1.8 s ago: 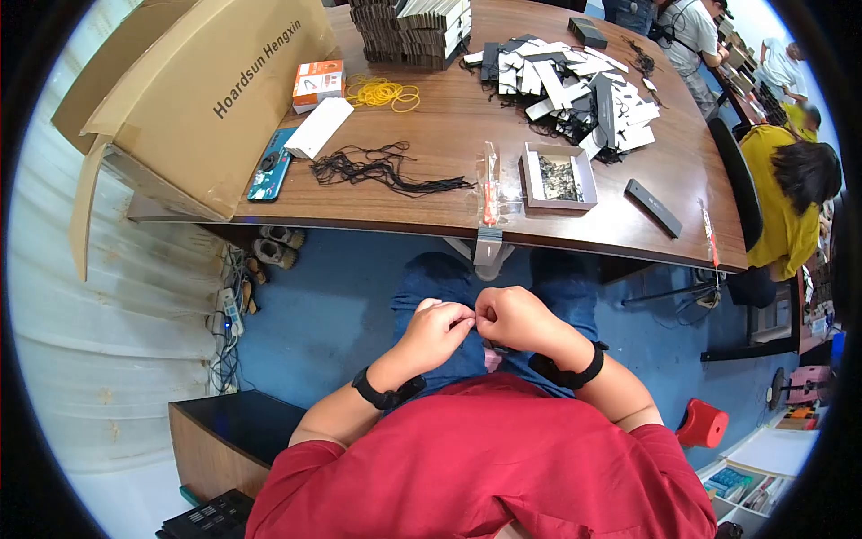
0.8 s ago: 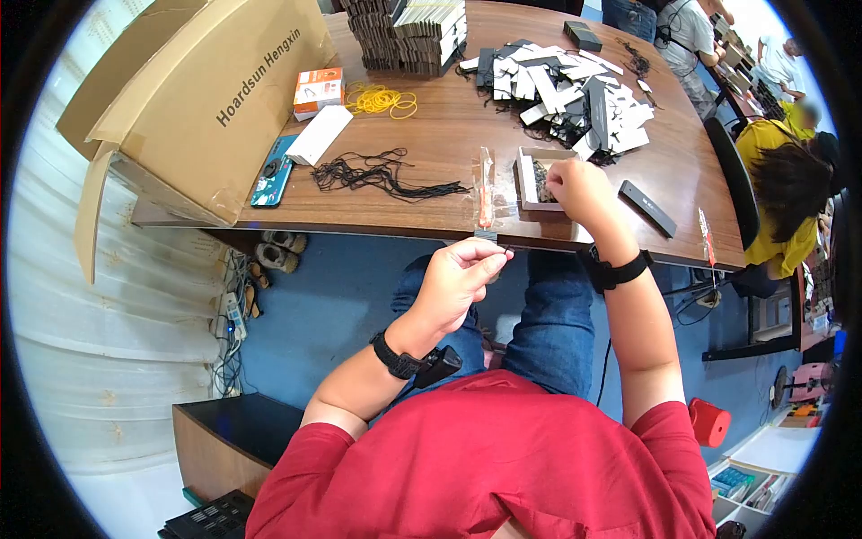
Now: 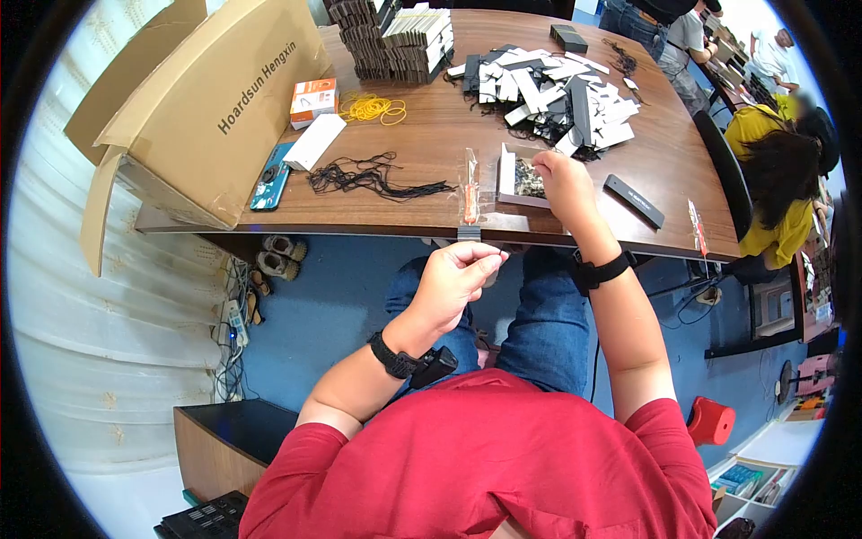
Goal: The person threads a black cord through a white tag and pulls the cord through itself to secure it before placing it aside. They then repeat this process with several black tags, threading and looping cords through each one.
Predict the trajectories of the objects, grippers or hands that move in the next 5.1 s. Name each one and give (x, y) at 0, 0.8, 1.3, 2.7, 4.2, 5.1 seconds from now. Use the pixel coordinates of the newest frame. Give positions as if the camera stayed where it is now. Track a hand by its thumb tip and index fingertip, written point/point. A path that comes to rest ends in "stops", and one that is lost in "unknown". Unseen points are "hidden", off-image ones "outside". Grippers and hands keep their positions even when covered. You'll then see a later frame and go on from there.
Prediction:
black cord: (502, 256) (498, 254) (489, 241) (472, 248) (484, 249) (498, 249)
small safety pin: hidden (531, 166) (498, 240) hidden hidden hidden
left hand: (497, 260)/(503, 256) (493, 259)/(498, 256) (481, 246)/(484, 239) (467, 249)/(470, 248) (474, 247)/(476, 247) (487, 256)/(487, 255)
right hand: (539, 165)/(537, 162) (537, 165)/(537, 162) (508, 237)/(504, 237) (462, 305)/(441, 285) (498, 255)/(498, 245) (528, 250)/(524, 224)

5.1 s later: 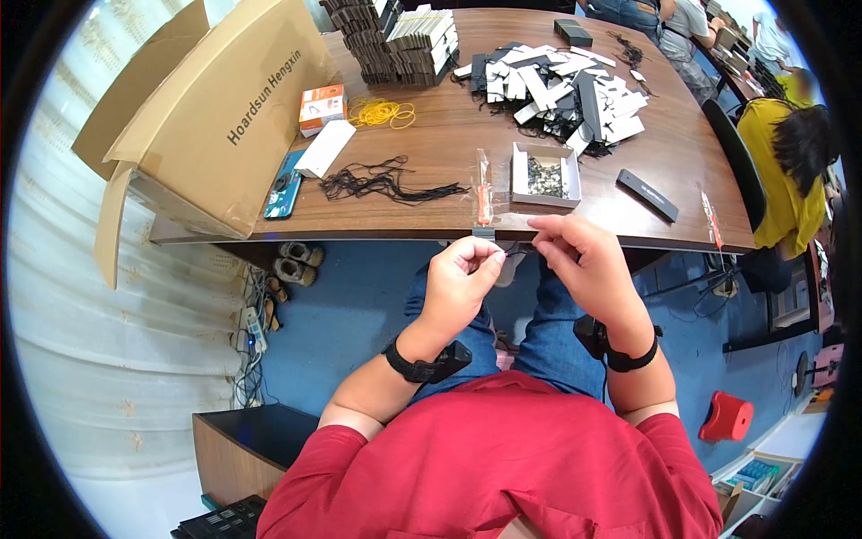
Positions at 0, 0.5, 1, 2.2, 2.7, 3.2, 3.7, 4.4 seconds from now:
left hand: (501, 257)/(501, 256) (501, 257)/(504, 256) (500, 257)/(501, 254) (494, 255)/(494, 250) (504, 254)/(507, 255) (512, 246)/(516, 239) (516, 264)/(517, 260) (521, 270)/(527, 263)
right hand: (541, 250)/(536, 225) (524, 255)/(526, 244) (530, 244)/(525, 220) (523, 258)/(525, 244) (537, 236)/(534, 240) (521, 269)/(520, 260) (531, 261)/(534, 254) (530, 265)/(531, 277)

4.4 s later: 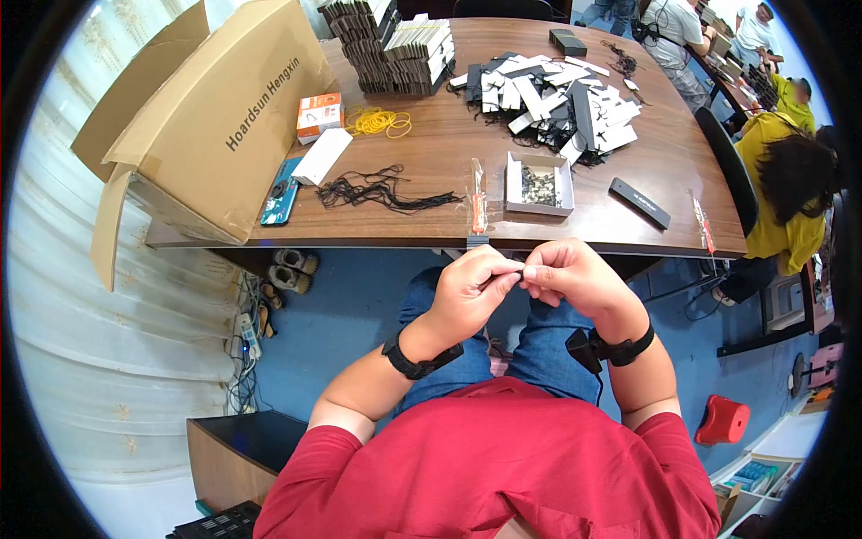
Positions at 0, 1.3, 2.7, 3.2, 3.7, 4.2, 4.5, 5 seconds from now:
black cord: (509, 274) (514, 260) (520, 270) (513, 274) (484, 278) stops
left hand: (515, 277)/(521, 270) (502, 256)/(510, 254) (516, 273)/(518, 270) (509, 276)/(510, 274) (480, 276)/(477, 280) (470, 275)/(483, 272) (467, 276)/(470, 275) (468, 263)/(468, 261)
right hand: (524, 273)/(525, 284) (523, 264)/(524, 251) (528, 273)/(530, 266) (522, 278)/(525, 270) (517, 287)/(516, 269) (489, 279)/(488, 275) (485, 289)/(487, 276) (486, 264)/(491, 261)

